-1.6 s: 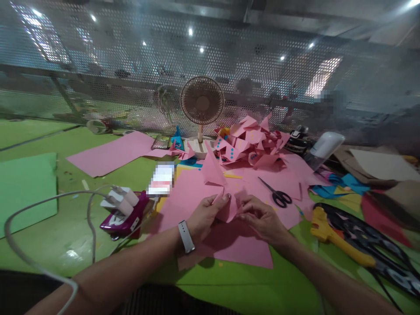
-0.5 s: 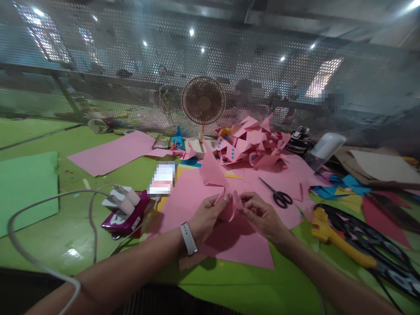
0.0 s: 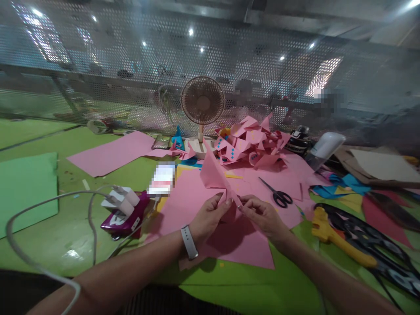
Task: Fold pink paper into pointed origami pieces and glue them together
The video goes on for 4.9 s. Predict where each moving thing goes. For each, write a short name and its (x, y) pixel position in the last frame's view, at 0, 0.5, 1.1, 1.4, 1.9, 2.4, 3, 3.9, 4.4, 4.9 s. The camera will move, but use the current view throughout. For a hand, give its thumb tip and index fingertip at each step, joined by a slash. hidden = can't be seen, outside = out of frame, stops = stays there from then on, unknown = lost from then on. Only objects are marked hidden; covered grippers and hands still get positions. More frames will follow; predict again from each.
folded pink paper piece: (222, 188) (221, 186) (221, 185) (221, 186) (219, 188) (221, 188) (218, 191) (239, 235) (237, 183) (229, 187)
left hand: (234, 201)/(236, 203) (236, 204)/(234, 209) (237, 203)/(236, 211) (236, 201)/(233, 210) (233, 199)/(234, 204) (235, 200)/(237, 205) (237, 202)/(235, 205) (244, 263)/(245, 261) (206, 171)/(216, 176) (229, 190)/(227, 198)
right hand: (241, 209)/(242, 215) (240, 210)/(242, 218) (239, 211)/(240, 219) (240, 210)/(241, 215) (239, 211)/(236, 219) (239, 213)/(240, 220) (238, 215)/(239, 225) (248, 216)/(260, 230) (266, 188)/(262, 203) (248, 213)/(247, 209)

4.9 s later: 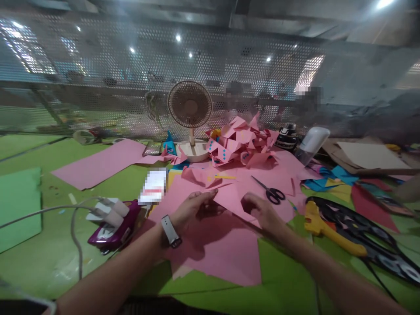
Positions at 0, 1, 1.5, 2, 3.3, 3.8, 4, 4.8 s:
folded pink paper piece: (220, 190) (223, 202) (222, 195) (226, 197) (225, 196) (224, 195) stops
left hand: (219, 193)/(218, 201) (227, 208)/(223, 216) (226, 202)/(227, 207) (226, 203)/(223, 211) (229, 207)/(232, 211) (229, 207)/(231, 211) (228, 206)/(229, 211) (226, 203)/(232, 201)
right hand: (240, 214)/(239, 210) (234, 229)/(228, 226) (233, 215)/(234, 223) unknown

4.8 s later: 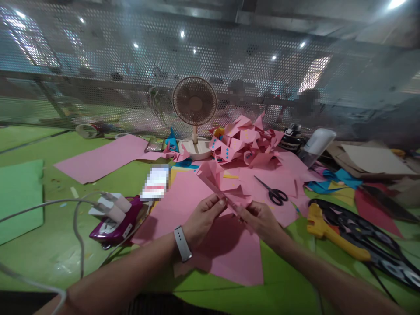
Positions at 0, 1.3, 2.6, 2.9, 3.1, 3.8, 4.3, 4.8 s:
folded pink paper piece: (224, 192) (223, 191) (235, 220) (234, 199) (232, 192) (231, 186) (229, 180) (226, 180)
left hand: (229, 201)/(235, 200) (228, 202)/(228, 208) (231, 230)/(232, 233) (223, 195)/(231, 206) (218, 187)/(225, 206) (208, 183)/(216, 182) (205, 186)/(206, 162) (200, 181)/(200, 160)
right hand: (235, 208)/(239, 220) (236, 212)/(228, 228) (244, 197)/(246, 207) (251, 191)/(250, 197) (253, 190)/(249, 195) (268, 187)/(257, 177) (259, 195)/(256, 175) (252, 201)/(257, 175)

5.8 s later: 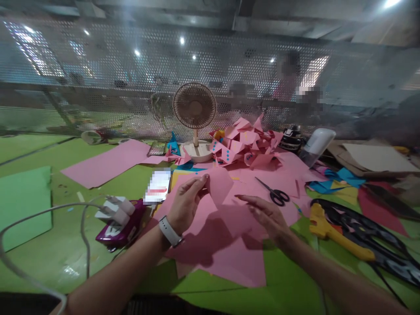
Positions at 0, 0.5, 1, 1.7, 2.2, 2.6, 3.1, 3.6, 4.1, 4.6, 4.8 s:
folded pink paper piece: (226, 199) (239, 226) (238, 221) (239, 207) (235, 211) (236, 210) (239, 210) (236, 209) (237, 212) (212, 192) (204, 191)
left hand: (207, 180)/(211, 181) (227, 198)/(230, 202) (228, 203)/(229, 201) (229, 207)/(236, 201) (234, 210)/(242, 208) (235, 211)/(241, 206) (235, 215)/(245, 211) (236, 216)/(238, 212) (236, 217)/(238, 205) (209, 192)/(213, 192) (201, 193)/(205, 194)
right hand: (249, 211)/(239, 198) (246, 212)/(249, 219) (247, 211)/(250, 217) (250, 205)/(249, 204) (242, 214)/(246, 218) (242, 212)/(245, 217) (248, 213)/(245, 202) (246, 216)/(240, 208) (250, 214)/(243, 212) (315, 166)/(300, 167) (315, 167)/(301, 172)

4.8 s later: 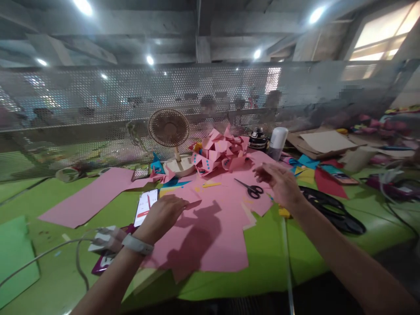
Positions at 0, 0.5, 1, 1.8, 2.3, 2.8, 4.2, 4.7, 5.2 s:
folded pink paper piece: (189, 204) (192, 207) (192, 205) (189, 205) (186, 207) (186, 207) (205, 204) (208, 204) (199, 205)
yellow hot glue gun: (285, 213) (285, 213) (285, 213) (285, 213) (286, 211) (286, 209) (224, 176) (220, 173) (215, 206)
left hand: (186, 207)/(191, 206) (185, 208)/(189, 197) (186, 213)/(193, 205) (176, 201)/(179, 193) (170, 200)/(172, 193) (162, 214)/(165, 210) (188, 210)/(187, 212) (192, 215)/(189, 214) (182, 213)/(179, 215)
right hand: (263, 167)/(257, 172) (232, 204)/(229, 205) (267, 210)/(258, 205) (310, 222)/(291, 204) (275, 210)/(261, 198) (301, 220)/(288, 200) (232, 198)/(227, 192) (229, 189)/(235, 184) (230, 215)/(227, 211)

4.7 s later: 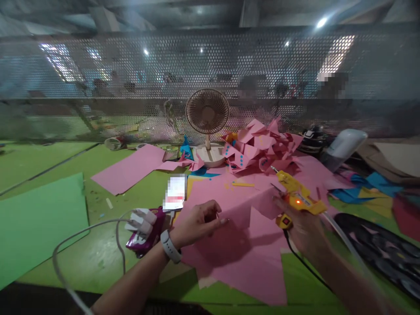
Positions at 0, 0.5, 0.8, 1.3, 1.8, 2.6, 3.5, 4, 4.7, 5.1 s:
folded pink paper piece: (246, 210) (237, 211) (238, 212) (240, 215) (238, 214) (239, 212) (237, 211) (235, 212) (234, 208) (232, 213)
yellow hot glue gun: (297, 192) (269, 238) (229, 253) (223, 259) (226, 261) (237, 258) (240, 258) (244, 256) (250, 265) hidden
left hand: (227, 220)/(222, 216) (216, 214)/(212, 215) (215, 218)/(213, 218) (215, 222)/(214, 221) (216, 223)/(216, 224) (217, 222)/(217, 227) (219, 223)/(218, 228) (219, 222)/(219, 229) (220, 221)/(217, 226) (213, 217)/(212, 218)
right hand: (276, 200)/(283, 193) (272, 232)/(267, 224) (262, 245)/(251, 240) (258, 248)/(250, 242) (258, 251)/(251, 243) (259, 249)/(252, 246) (257, 249)/(253, 248) (256, 248)/(254, 247) (250, 249)/(254, 246) (271, 225)/(270, 220)

